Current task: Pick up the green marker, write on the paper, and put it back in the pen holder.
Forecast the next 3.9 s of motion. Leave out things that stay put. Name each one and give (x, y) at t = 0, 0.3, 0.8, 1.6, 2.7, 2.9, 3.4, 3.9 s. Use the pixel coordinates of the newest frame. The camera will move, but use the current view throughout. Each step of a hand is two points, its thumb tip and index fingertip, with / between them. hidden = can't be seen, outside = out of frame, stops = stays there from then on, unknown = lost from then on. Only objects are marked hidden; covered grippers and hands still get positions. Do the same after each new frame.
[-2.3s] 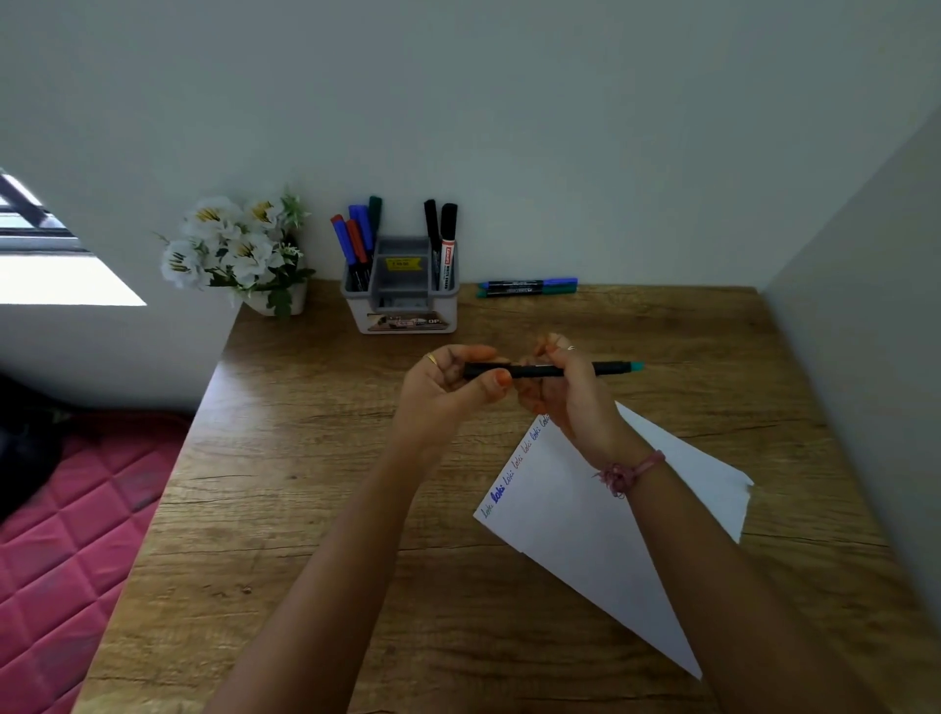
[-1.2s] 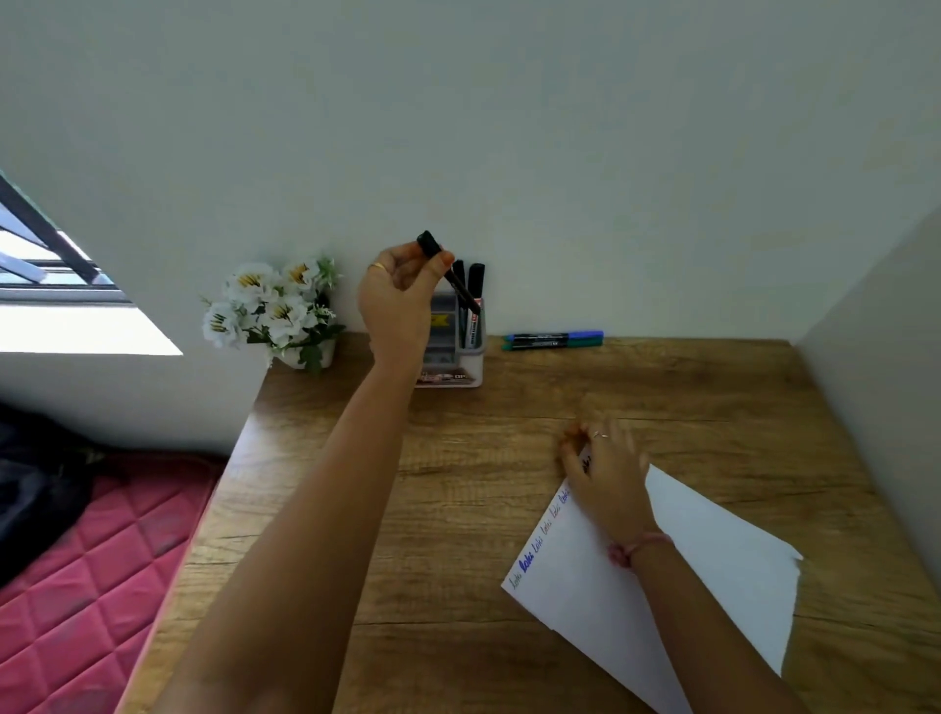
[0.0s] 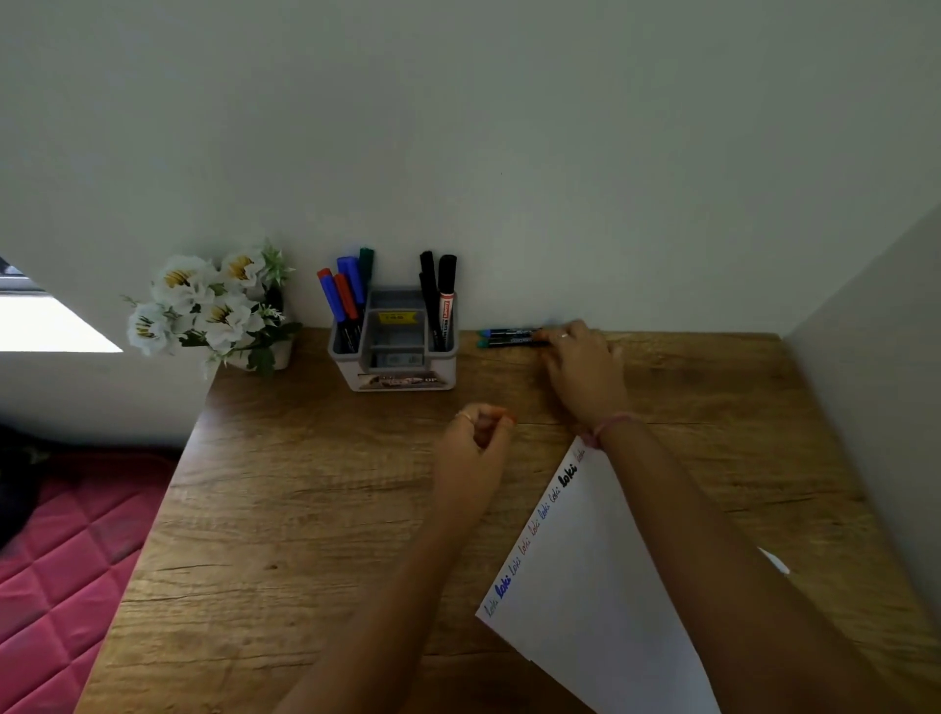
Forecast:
green marker: (522, 343) (518, 344) (552, 389) (602, 520) (569, 595) stops
green marker cap: (543, 380) (533, 397) (515, 424) (447, 479) (484, 467) stops
left hand: (509, 415)/(511, 413) (496, 413)/(498, 411) (521, 436)/(531, 406) (492, 523)/(453, 506) (514, 561)/(478, 475) (514, 559)/(479, 467) (516, 560)/(482, 482) (515, 558)/(483, 479)
right hand: (547, 341)/(538, 327) (534, 335)/(534, 321) (525, 406)/(526, 404) (570, 516)/(548, 509) (509, 615)/(507, 606) (510, 616)/(508, 607) (509, 617)/(507, 612) (510, 609)/(509, 599)

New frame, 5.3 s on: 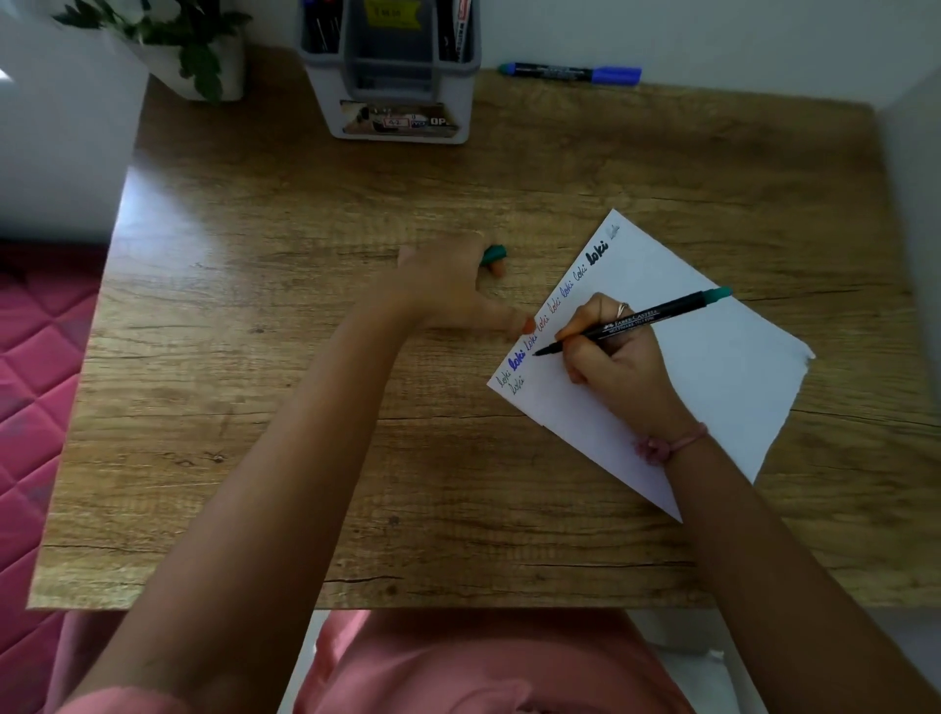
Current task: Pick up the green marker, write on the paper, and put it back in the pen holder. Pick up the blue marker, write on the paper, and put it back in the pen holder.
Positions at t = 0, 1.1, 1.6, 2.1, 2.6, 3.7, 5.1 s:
green marker: (634, 321) (569, 259) (572, 236) outside outside (451, 18) (451, 18)
blue marker: (570, 72) (570, 72) (570, 72) (570, 72) (570, 72) (563, 79) (644, 326)
green marker cap: (493, 255) (470, 240) (474, 218) outside outside outside outside
blue marker cap: (617, 75) (617, 75) (617, 75) (617, 75) (617, 75) hidden (475, 254)
left hand: (540, 317)/(498, 272) (521, 246)/(517, 254) (530, 220)/(517, 232) outside outside (502, 143)/(503, 136) (530, 297)/(479, 240)
right hand: (561, 336)/(562, 337) (573, 214)/(542, 222) (553, 197)/(534, 179) (549, 88)/(533, 142) (586, 133)/(599, 158) (576, 73)/(583, 81) (570, 330)/(560, 333)

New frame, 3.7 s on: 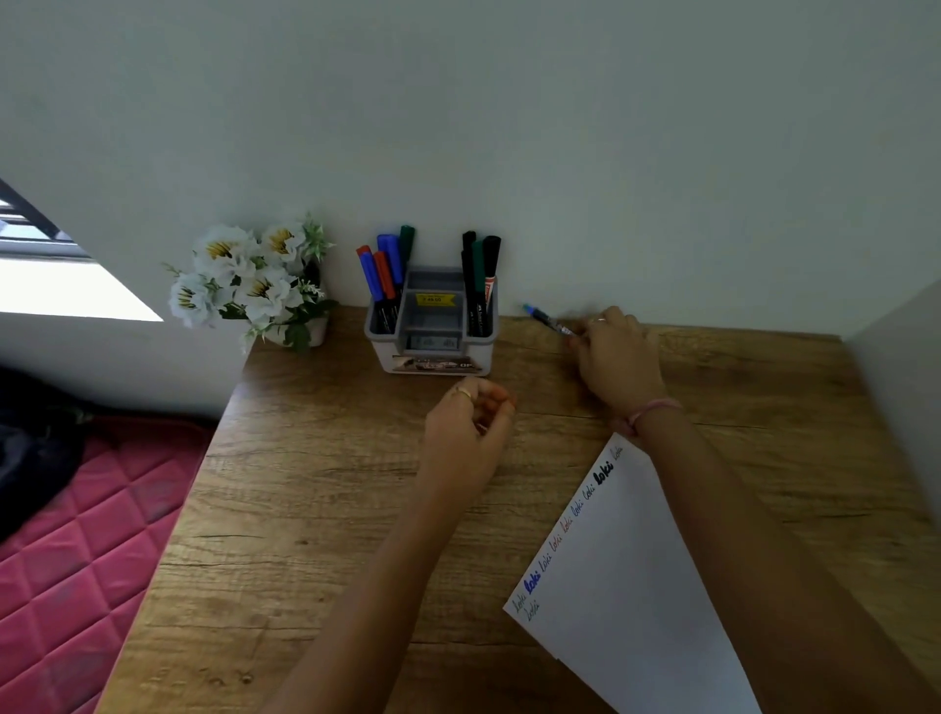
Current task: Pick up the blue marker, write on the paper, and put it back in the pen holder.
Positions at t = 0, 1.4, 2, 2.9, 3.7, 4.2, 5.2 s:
blue marker: (565, 330) (647, 563) (621, 572) (620, 579) (626, 573) (627, 569) (658, 525)
left hand: (512, 400)/(512, 398) (541, 522)/(497, 459) (548, 548)/(508, 486) (549, 549)/(509, 487) (551, 548)/(511, 476) (550, 550)/(511, 488) (512, 459)/(507, 462)
right hand: (573, 330)/(581, 331) (578, 559)/(567, 566) (553, 591)/(546, 576) (553, 594)/(550, 588) (554, 585)/(554, 580) (557, 581)/(557, 573) (592, 525)/(592, 528)

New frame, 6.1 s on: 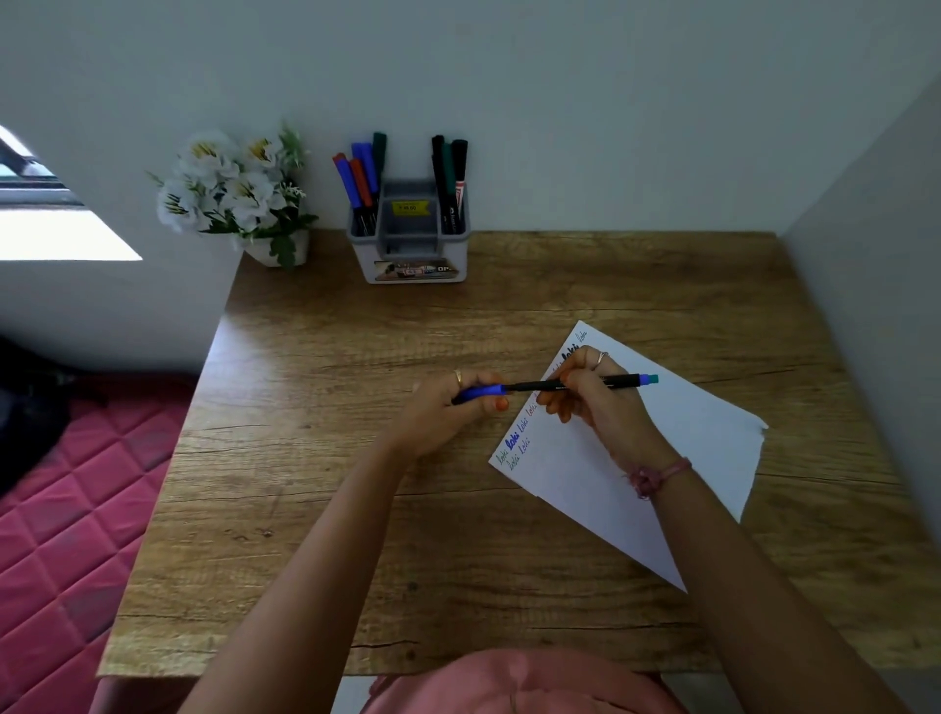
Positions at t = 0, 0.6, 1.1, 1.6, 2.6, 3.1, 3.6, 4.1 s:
blue marker: (556, 386) (522, 383) (520, 385) (516, 387) (428, 197) (436, 160) (445, 198) (446, 194)
blue marker cap: (478, 393) (460, 388) (464, 389) (461, 393) (411, 137) (422, 117) (442, 181) (442, 177)
left hand: (505, 400)/(510, 387) (491, 384)/(502, 390) (490, 381)/(495, 396) (490, 386)/(486, 402) (426, 172)/(407, 152) (431, 142)/(418, 127) (448, 198)/(431, 183) (450, 213)/(437, 200)
right hand: (563, 371)/(553, 380) (529, 375)/(524, 374) (519, 384)/(517, 376) (514, 385)/(513, 380) (517, 352)/(522, 327) (519, 363)/(523, 336) stops

